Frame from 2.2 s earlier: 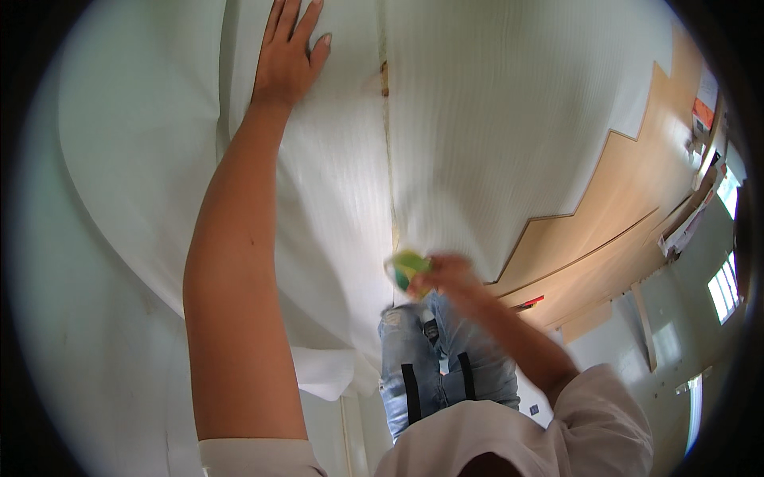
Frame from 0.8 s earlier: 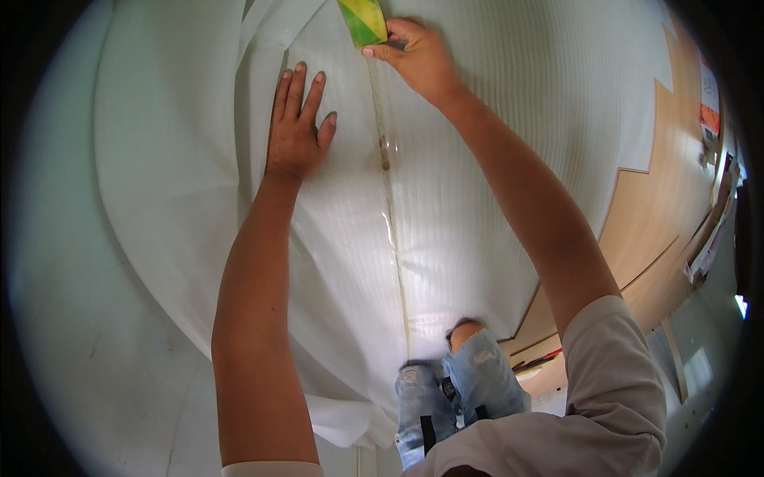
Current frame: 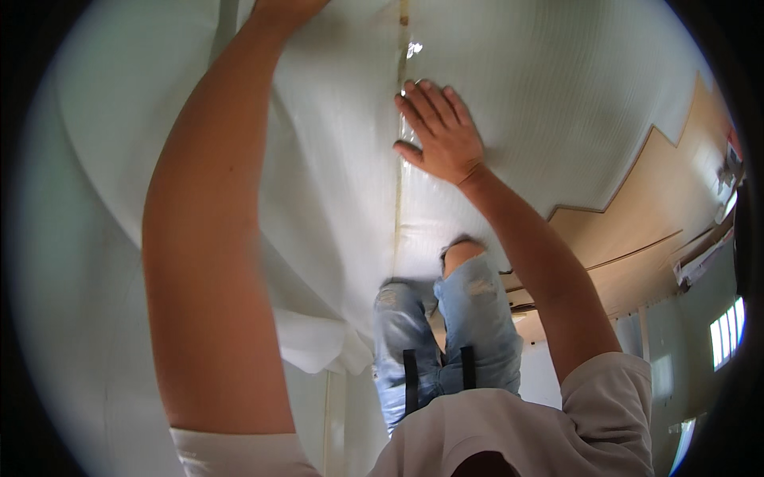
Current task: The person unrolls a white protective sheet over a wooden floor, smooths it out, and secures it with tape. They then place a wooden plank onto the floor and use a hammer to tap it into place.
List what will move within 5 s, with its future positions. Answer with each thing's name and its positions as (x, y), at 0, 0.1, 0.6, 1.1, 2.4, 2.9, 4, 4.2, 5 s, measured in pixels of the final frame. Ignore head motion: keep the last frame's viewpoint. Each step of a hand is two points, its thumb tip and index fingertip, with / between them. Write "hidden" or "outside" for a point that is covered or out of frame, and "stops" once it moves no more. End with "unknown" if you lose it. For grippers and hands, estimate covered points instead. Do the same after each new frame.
white foam protective sheet: (310, 155) (310, 155) (301, 198) (334, 203) (334, 201) (332, 185) hidden hidden hidden
left hand: outside outside (341, 238)/(322, 226) (350, 209)/(330, 196) (380, 290)/(375, 283) (360, 277)/(353, 267) (456, 258)/(458, 240) (493, 266)/(494, 246) (558, 304)/(568, 302)
right hand: (399, 142)/(400, 99) (400, 139)/(401, 96) (406, 104)/(404, 67) (431, 64)/(436, 26) (513, 287)/(513, 283) (506, 307)/(508, 302) (524, 334)/(521, 330) (541, 322)/(538, 319) (551, 336)/(548, 334)

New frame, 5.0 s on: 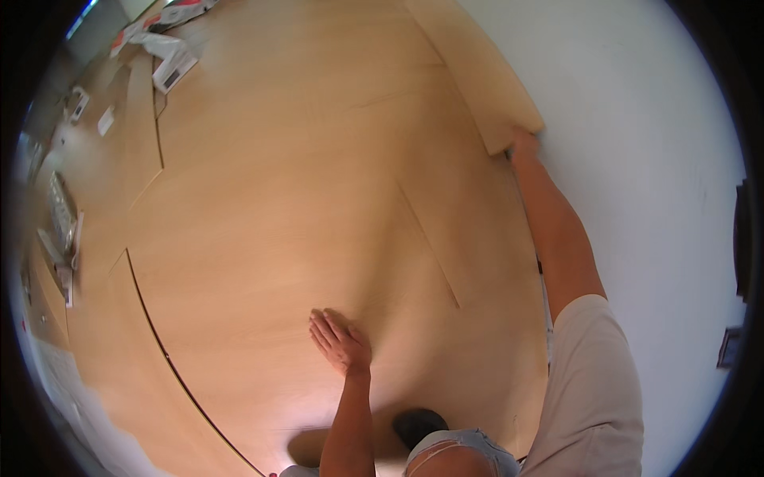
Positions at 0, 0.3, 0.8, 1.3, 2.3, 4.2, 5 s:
light wooden floor plank: (480, 72) (467, 69) (480, 129) (440, 223) (337, 341) outside outside
white foam protective sheet: (78, 423) (78, 423) (78, 423) (78, 423) (78, 423) outside outside
left hand: (350, 326)/(325, 311) (355, 327)/(329, 313) (348, 318)/(323, 304) (394, 351)/(375, 330) (316, 336)/(325, 324) outside (468, 445)/(467, 445)
right hand: (514, 129)/(517, 132) (507, 133)/(512, 136) (527, 216)/(529, 217) (522, 313)/(526, 294) (448, 404)/(443, 385) outside outside

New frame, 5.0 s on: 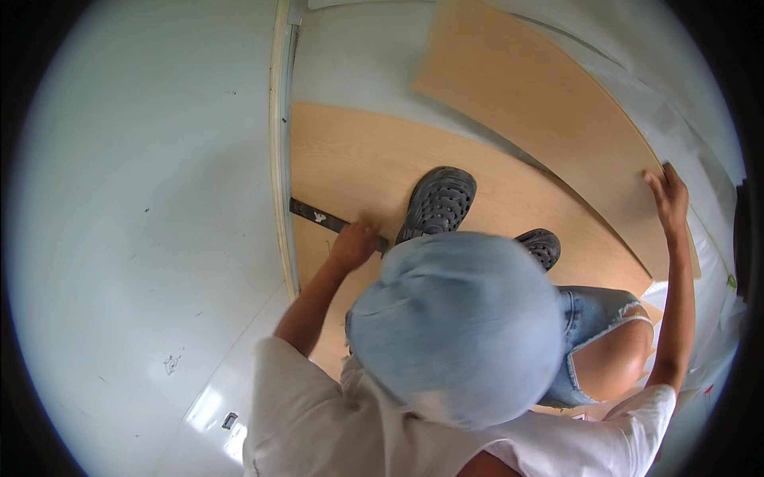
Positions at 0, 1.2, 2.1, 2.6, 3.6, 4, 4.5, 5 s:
light wooden floor plank: (561, 119) (533, 133) (526, 124) (489, 114) (475, 99) (477, 101) (481, 99) (478, 107)
left hand: (378, 238)/(379, 230) (400, 84)/(393, 77) (435, 49)/(423, 30) (502, 56)/(492, 57) (315, 86)/(305, 87) (311, 90)/(303, 93) (312, 91)/(302, 94) (467, 48)/(465, 45)
right hand: (649, 171)/(663, 183) (594, 129)/(603, 137) (535, 88)/(548, 103) (582, 94)/(582, 111) (569, 82)/(569, 100) (571, 83)/(570, 100) (564, 82)/(566, 100) (558, 80)/(560, 94)

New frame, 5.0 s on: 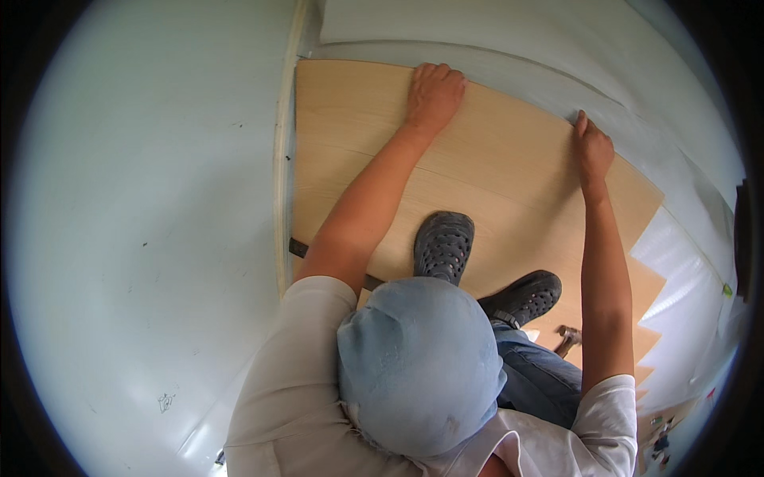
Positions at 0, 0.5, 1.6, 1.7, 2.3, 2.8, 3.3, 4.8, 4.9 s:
light wooden floor plank: (489, 141) (519, 148) (523, 139) (512, 138) (501, 146) stops
claw hammer: (566, 342) hidden (537, 358) (518, 360) (523, 359) (596, 274) (596, 223) hidden hidden
white tapping block: (531, 335) (531, 335) (531, 335) (529, 349) (545, 350) (602, 233) (589, 186) (558, 91) (563, 89)
white foam protective sheet: (585, 66) (585, 66) (585, 66) (585, 66) (631, 105) (638, 117) stops
left hand: (466, 84)/(464, 79) (452, 82)/(449, 82) (441, 72)/(436, 65) (453, 75)/(448, 66) (490, 35)/(484, 12) (554, 148)/(559, 118) (535, 185)/(571, 148) (505, 97)/(530, 40) (507, 96)/(531, 40)
right hand: (582, 116)/(585, 130) (582, 130)/(583, 136) (529, 351)/(538, 355) (510, 361)/(527, 362) (524, 370)/(533, 373) (581, 269)/(593, 264) (575, 222)/(586, 208) (605, 42)/(605, 43) (609, 37)/(610, 37)

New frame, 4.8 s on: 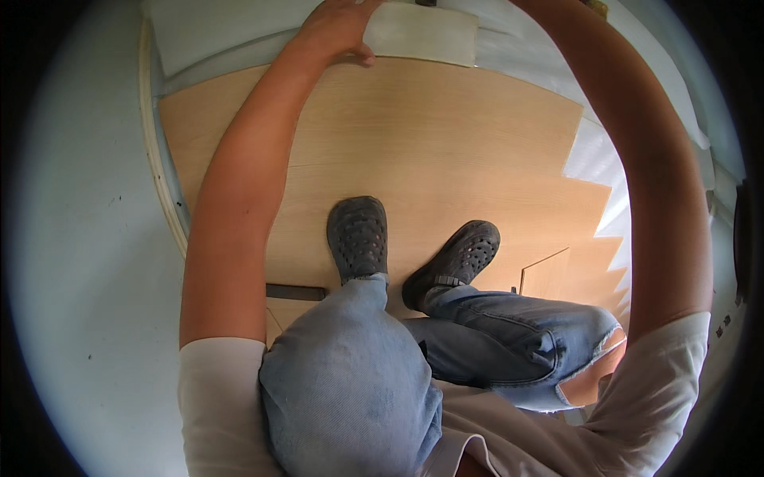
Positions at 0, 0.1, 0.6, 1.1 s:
white tapping block: (420, 35) (426, 31) (430, 35) (291, 39)
left hand: (363, 61)/outside (365, 59)/outside (377, 52)/outside (232, 76)/(247, 16)

